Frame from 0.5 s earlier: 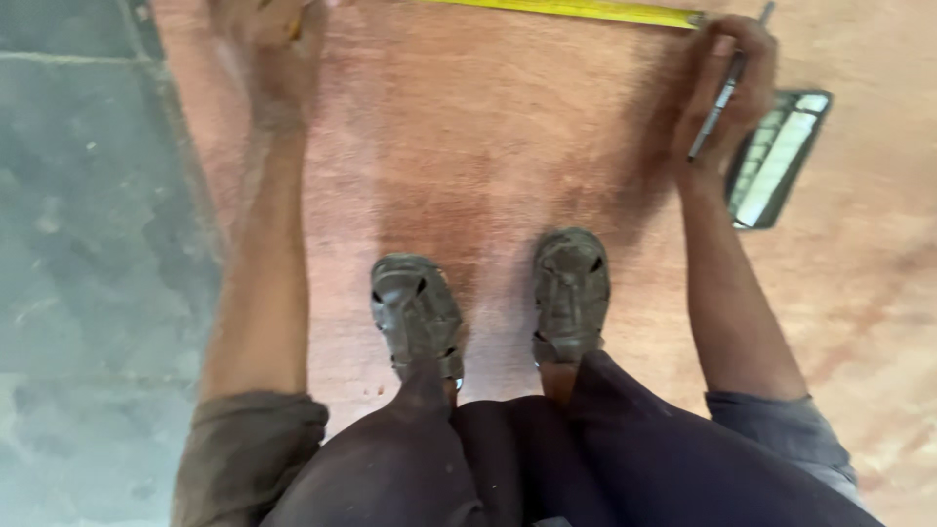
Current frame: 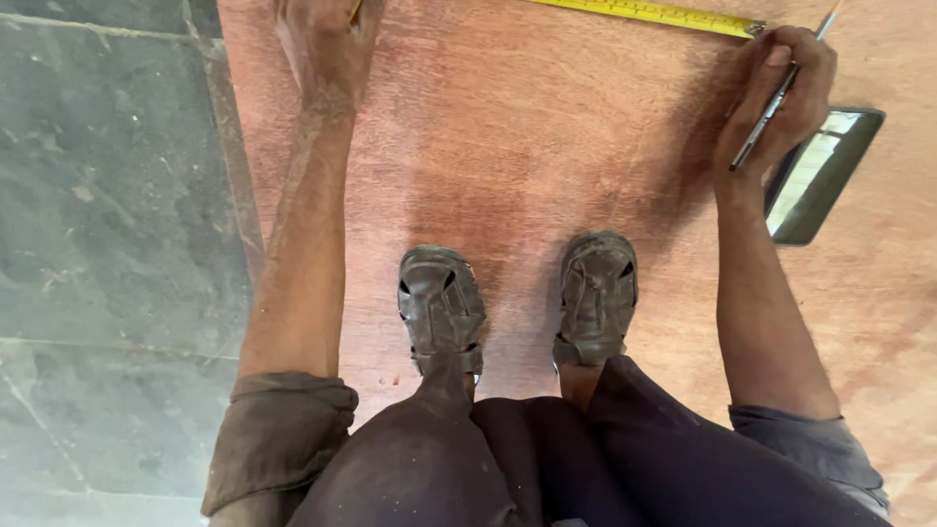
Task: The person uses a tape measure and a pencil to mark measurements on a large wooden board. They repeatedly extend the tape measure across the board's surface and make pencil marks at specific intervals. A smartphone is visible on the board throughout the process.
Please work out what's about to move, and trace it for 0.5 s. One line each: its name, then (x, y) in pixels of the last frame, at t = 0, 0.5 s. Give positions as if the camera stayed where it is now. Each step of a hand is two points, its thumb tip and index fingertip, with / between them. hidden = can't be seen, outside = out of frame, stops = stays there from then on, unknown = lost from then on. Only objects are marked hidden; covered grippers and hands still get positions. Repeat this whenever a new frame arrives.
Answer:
striped pencil: (783, 88) (765, 102)

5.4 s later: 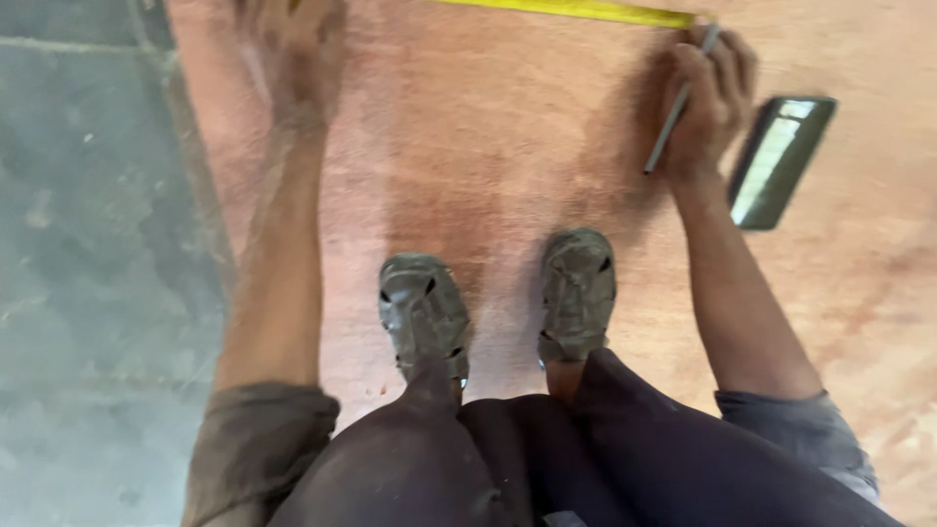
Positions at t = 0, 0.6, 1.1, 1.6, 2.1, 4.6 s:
yellow tape measure: (297, 7) (296, 28) (301, 30) (307, 27) (315, 13) hidden
striped pencil: (681, 97) (605, 144) (613, 140) (617, 145) (565, 172) (500, 77)
left hand: (329, 14)/(330, 1) (334, 26)/(337, 23) (332, 31)/(336, 27) (334, 51)/(339, 32) (352, 10)/(344, 3) unknown
right hand: (682, 50)/(680, 46) (596, 131)/(593, 111) (600, 136)/(599, 107) (603, 121)/(598, 101) (550, 144)/(560, 112) (487, 73)/(480, 45)

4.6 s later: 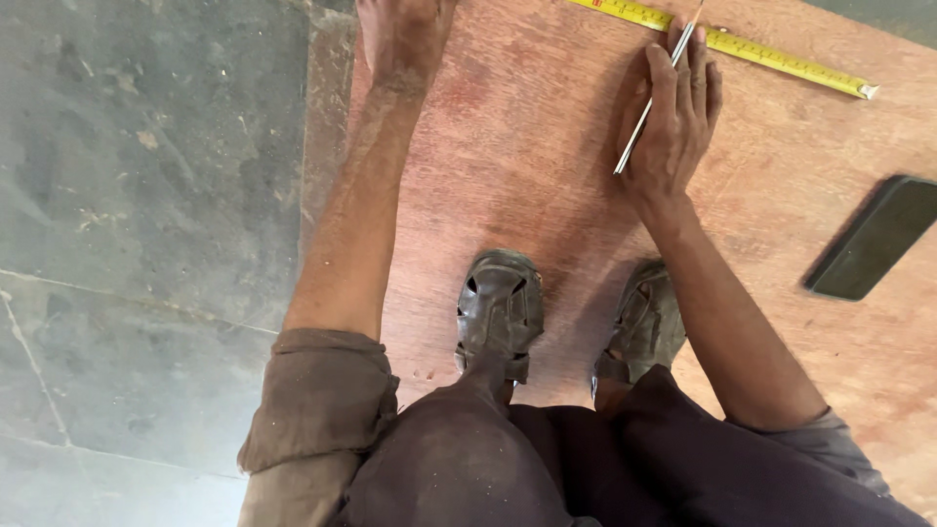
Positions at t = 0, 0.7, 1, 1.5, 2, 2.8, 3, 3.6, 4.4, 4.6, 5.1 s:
yellow tape measure: hidden outside outside outside outside (471, 124) (526, 196) (753, 85) (768, 79) (766, 74) (743, 87)
striped pencil: (659, 88) (655, 103) (665, 99) (674, 113) (720, 120) (676, 184) (590, 202) (773, 91) (783, 86) (778, 82) (748, 102)
right hand: (647, 81)/(650, 52) (658, 98)/(663, 54) (670, 96)/(673, 56) (654, 91)/(679, 64) (710, 110)/(732, 81) (659, 163)/(672, 131) (563, 197)/(577, 156) (734, 91)/(754, 83) (741, 79)/(765, 76) (740, 78)/(759, 73) (719, 87)/(740, 79)

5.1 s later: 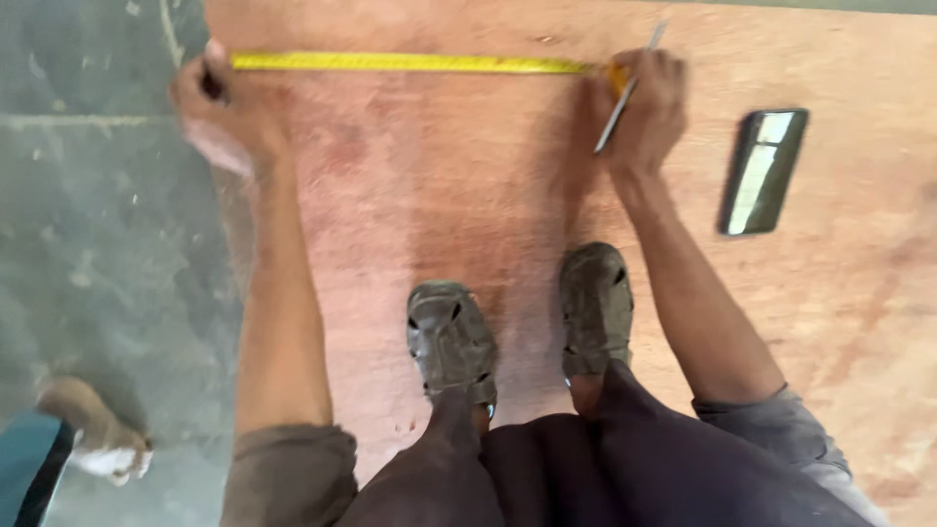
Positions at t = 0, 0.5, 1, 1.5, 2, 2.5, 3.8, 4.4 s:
yellow tape measure: (619, 78) (554, 209) (571, 182) (516, 82) (569, 46) (506, 135) (469, 180) (513, 198)
striped pencil: (630, 88) (561, 215) (675, 203) (796, 160) (738, 178) (725, 174) (721, 125) (689, 150)
left hand: (218, 51)/(217, 64) (361, 83)/(336, 71) (594, 177)/(588, 157) (546, 85)/(526, 78) (601, 42)/(586, 31) (540, 122)/(523, 119) (486, 168)/(479, 162) (539, 187)/(519, 147)
right hand: (601, 80)/(616, 70) (544, 205)/(544, 179) (653, 156)/(640, 161) (806, 112)/(799, 103) (728, 153)/(739, 144) (710, 151)/(718, 141) (707, 113)/(747, 82) (672, 124)/(676, 108)

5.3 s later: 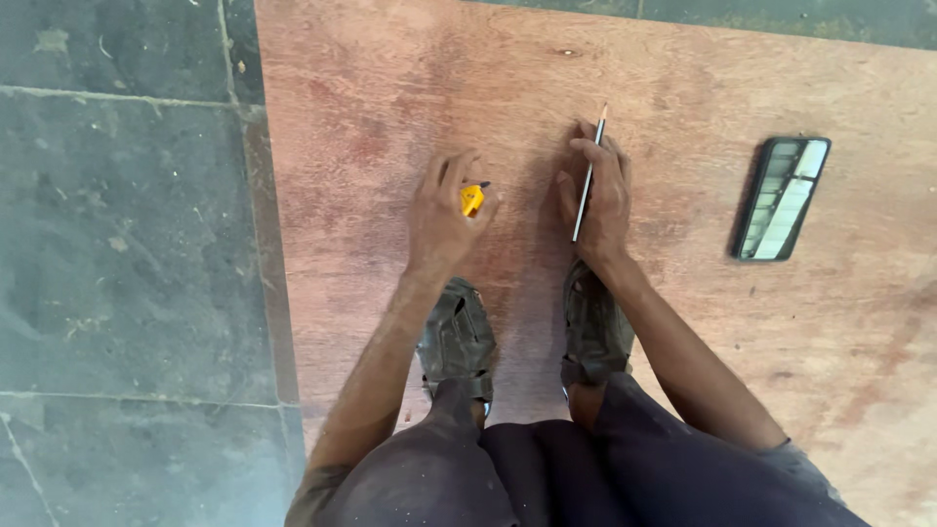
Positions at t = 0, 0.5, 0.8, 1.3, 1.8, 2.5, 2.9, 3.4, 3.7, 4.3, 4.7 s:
yellow tape measure: (471, 199) (418, 182) (421, 184) (455, 205) (558, 307) (539, 307) (553, 299) (546, 278) (549, 265) (455, 195) (458, 190)
striped pencil: (590, 173) (602, 189) (604, 195) (613, 200) outside outside outside (605, 268) (607, 245) (753, 196) (684, 211)
left hand: (498, 193)/(475, 149) (445, 184)/(412, 124) (451, 183)/(409, 113) (486, 207)/(453, 145) (583, 309)/(578, 270) (569, 306)/(559, 274) (579, 303)/(571, 272) (568, 278)/(556, 218) (566, 267)/(561, 213) (481, 187)/(471, 176) (486, 181)/(473, 176)
right hand: (566, 176)/(577, 144) (590, 182)/(602, 155) (590, 192)/(610, 159) (600, 189)/(609, 164) outside outside outside (564, 274)/(590, 274) (564, 262)/(592, 255) (707, 176)/(729, 179) (651, 198)/(665, 191)

